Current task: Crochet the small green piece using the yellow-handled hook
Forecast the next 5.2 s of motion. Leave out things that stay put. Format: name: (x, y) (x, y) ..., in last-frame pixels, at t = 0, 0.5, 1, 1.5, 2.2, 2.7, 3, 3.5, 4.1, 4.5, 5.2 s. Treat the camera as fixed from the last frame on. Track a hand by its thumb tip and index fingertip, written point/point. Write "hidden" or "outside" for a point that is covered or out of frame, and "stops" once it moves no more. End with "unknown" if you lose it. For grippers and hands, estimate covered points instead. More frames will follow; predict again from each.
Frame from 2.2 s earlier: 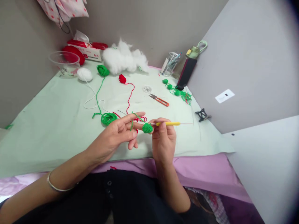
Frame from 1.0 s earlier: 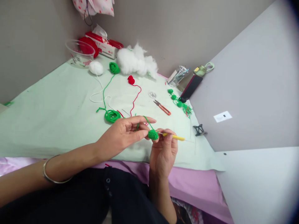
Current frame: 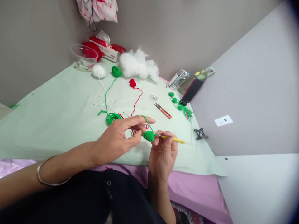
yellow-handled crochet hook: (173, 139) (176, 143) (178, 145) (188, 157) (157, 165) (179, 145) (177, 144) (175, 140) (170, 134) (169, 134) (171, 151)
small green crochet piece: (149, 136) (151, 134) (155, 138) (159, 139) (153, 137) (153, 138) (151, 137) (152, 138) (158, 137) (161, 135) (150, 137)
left hand: (144, 131)/(154, 127) (153, 138)/(158, 122) (153, 143)/(166, 128) (163, 140)/(166, 132) (159, 137)/(156, 121) (160, 137)/(161, 124) (157, 136)/(158, 122) (155, 139)/(156, 121) (152, 130)/(158, 126) (152, 131)/(158, 126) (156, 138)/(154, 122)
right hand: (170, 135)/(163, 135) (171, 139)/(165, 137) (174, 141)/(168, 139) (176, 146)/(172, 143) (152, 145)/(155, 140) (166, 138)/(161, 134) (165, 138)/(159, 134) (167, 136)/(160, 133) (168, 131)/(161, 130) (166, 130)/(160, 130) (156, 142)/(155, 136)

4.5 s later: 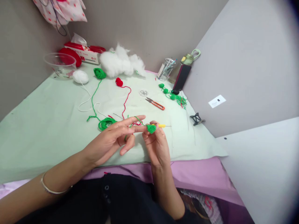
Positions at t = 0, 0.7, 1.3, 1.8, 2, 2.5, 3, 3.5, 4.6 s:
yellow-handled crochet hook: (160, 126) (162, 143) (163, 138) (170, 133) (173, 137) (159, 157) (167, 133) (171, 132) (167, 144)
small green crochet piece: (151, 129) (139, 133) (140, 136) (137, 132) (137, 131) (139, 134) (140, 134) (139, 135) (139, 133)
left hand: (138, 127)/(147, 120) (144, 133)/(142, 117) (144, 134)/(146, 121) (142, 133)/(144, 120) (141, 133)/(143, 120) (144, 133)/(143, 118) (144, 133)/(144, 116) (144, 132)/(144, 117) (143, 130)/(146, 123)
right hand: (156, 123)/(151, 124) (147, 137)/(142, 132) (154, 133)/(148, 131) (163, 131)/(155, 130) (162, 134)/(154, 131) (149, 140)/(144, 135) (156, 131)/(151, 128) (160, 131)/(154, 130) (152, 136)/(148, 131)

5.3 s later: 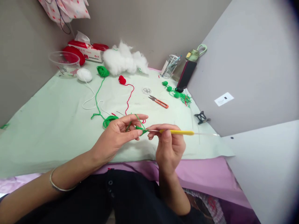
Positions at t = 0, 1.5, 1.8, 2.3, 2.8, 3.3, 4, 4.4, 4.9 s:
yellow-handled crochet hook: (177, 132) (173, 128) (177, 136) (160, 154) (171, 140) (167, 133) (152, 156) (169, 136) (172, 130)
left hand: (145, 130)/(148, 118) (147, 130)/(150, 119) (146, 130)/(148, 116) (147, 131)/(146, 115) (147, 129)/(147, 116) (145, 129)/(147, 117) (145, 129)/(144, 112) (147, 130)/(147, 115) (143, 126)/(145, 114)
right hand: (165, 129)/(157, 128) (165, 126)/(157, 126) (162, 133)/(155, 129) (148, 138)/(144, 132) (152, 132)/(146, 127) (156, 128)/(150, 126) (146, 137)/(141, 130) (156, 130)/(149, 126) (161, 126)/(154, 125)

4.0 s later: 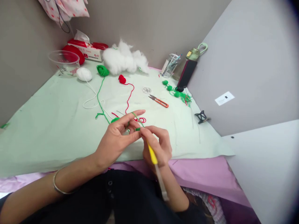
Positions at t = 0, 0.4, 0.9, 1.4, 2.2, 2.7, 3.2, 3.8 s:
yellow-handled crochet hook: (153, 156) (170, 136) (173, 129) (173, 127) (171, 136) (168, 132) (173, 126) (154, 156)
left hand: (146, 129)/(145, 112) (147, 129)/(148, 114) (144, 126)/(145, 114) (144, 129)/(147, 118) (147, 129)/(148, 117) (145, 128)/(148, 118) (144, 129)/(147, 120) (146, 128)/(146, 114)
right hand: (146, 137)/(141, 130) (157, 129)/(150, 126) (161, 126)/(155, 124) (164, 126)/(156, 126) (154, 131)/(148, 126) (157, 128)/(150, 126) (164, 125)/(156, 125) (147, 136)/(143, 130)

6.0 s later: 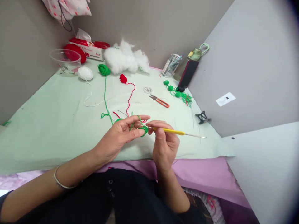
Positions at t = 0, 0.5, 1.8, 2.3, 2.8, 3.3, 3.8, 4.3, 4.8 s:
yellow-handled crochet hook: (170, 131) (173, 127) (174, 129) (177, 130) (168, 150) (179, 133) (175, 140) (173, 135) (179, 134)
small green crochet piece: (143, 131) (142, 132) (144, 127) (140, 127) (142, 129) (140, 127) (138, 127) (142, 129) (140, 127)
right hand: (160, 127)/(153, 126) (167, 124)/(159, 127) (158, 123)/(153, 121) (163, 128)/(154, 127) (151, 136)/(144, 131) (166, 130)/(157, 127) (158, 134)/(150, 131) (161, 129)/(152, 127) (162, 129)/(154, 126)

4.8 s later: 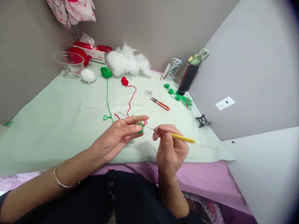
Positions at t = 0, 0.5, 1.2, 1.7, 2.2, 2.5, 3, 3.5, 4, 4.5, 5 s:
yellow-handled crochet hook: (178, 137) (175, 129) (176, 137) (178, 141) (170, 136) (173, 128) (170, 131) (172, 130) (169, 151) (173, 140) (172, 139)
left hand: (146, 128)/(149, 120) (145, 131)/(149, 120) (146, 130)/(148, 116) (146, 128)/(150, 122) (148, 130)/(150, 117) (145, 134)/(151, 122) (146, 126)/(152, 122) (147, 131)/(151, 124) (148, 133)/(148, 120) stops
right hand: (162, 132)/(155, 129) (166, 128)/(157, 129) (162, 133)/(153, 132) (159, 133)/(155, 129) (157, 131)/(151, 129) (166, 126)/(160, 129) (159, 128)/(152, 127) (165, 127)/(157, 128) (151, 141)/(145, 134) (157, 133)/(150, 130) (159, 132)/(152, 130)

